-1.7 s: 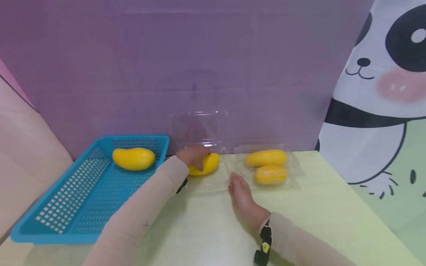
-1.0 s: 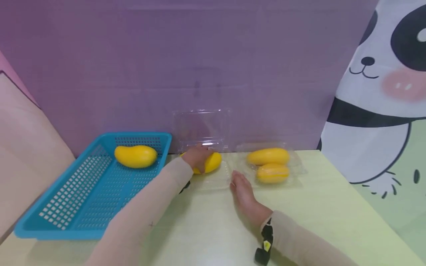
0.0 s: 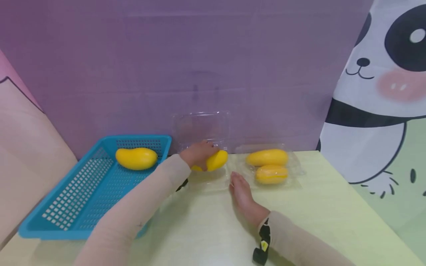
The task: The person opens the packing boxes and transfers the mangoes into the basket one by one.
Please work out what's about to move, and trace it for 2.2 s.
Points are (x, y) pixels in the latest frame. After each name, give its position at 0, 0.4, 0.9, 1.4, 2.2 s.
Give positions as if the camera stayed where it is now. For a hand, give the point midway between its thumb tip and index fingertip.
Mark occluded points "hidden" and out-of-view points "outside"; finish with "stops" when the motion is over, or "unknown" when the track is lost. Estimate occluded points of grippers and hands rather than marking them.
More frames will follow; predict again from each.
large yellow mango: (210, 161) (212, 157) (203, 153) (189, 150) (168, 147)
left hand: (215, 160) (216, 156) (206, 153) (193, 149) (172, 146)

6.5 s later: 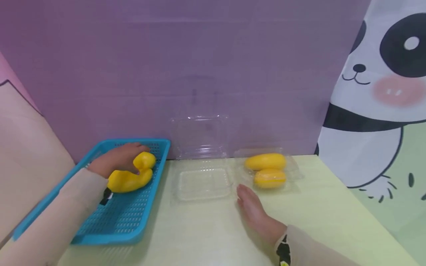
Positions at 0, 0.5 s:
left hand: (146, 164) (153, 153)
right hand: (241, 187) (253, 190)

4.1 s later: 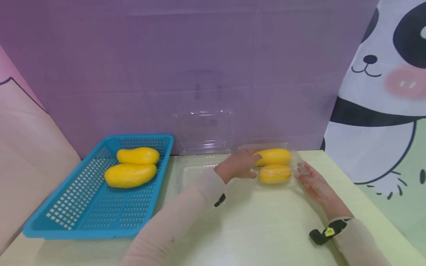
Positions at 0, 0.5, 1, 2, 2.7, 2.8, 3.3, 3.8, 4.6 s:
left hand: (261, 167) (262, 171) (263, 171) (261, 167) (262, 167) (262, 168) (261, 170) (260, 172) (270, 173)

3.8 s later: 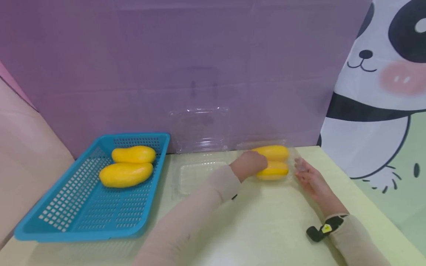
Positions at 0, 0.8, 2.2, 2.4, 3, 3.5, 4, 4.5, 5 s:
left hand: (258, 169) (268, 169) (295, 164) (297, 163) (298, 163) (297, 163) (278, 166) (263, 166) (258, 158)

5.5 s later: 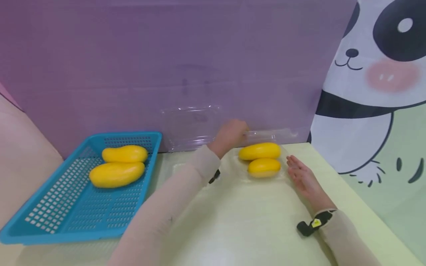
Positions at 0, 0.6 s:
left hand: (247, 137) (242, 117)

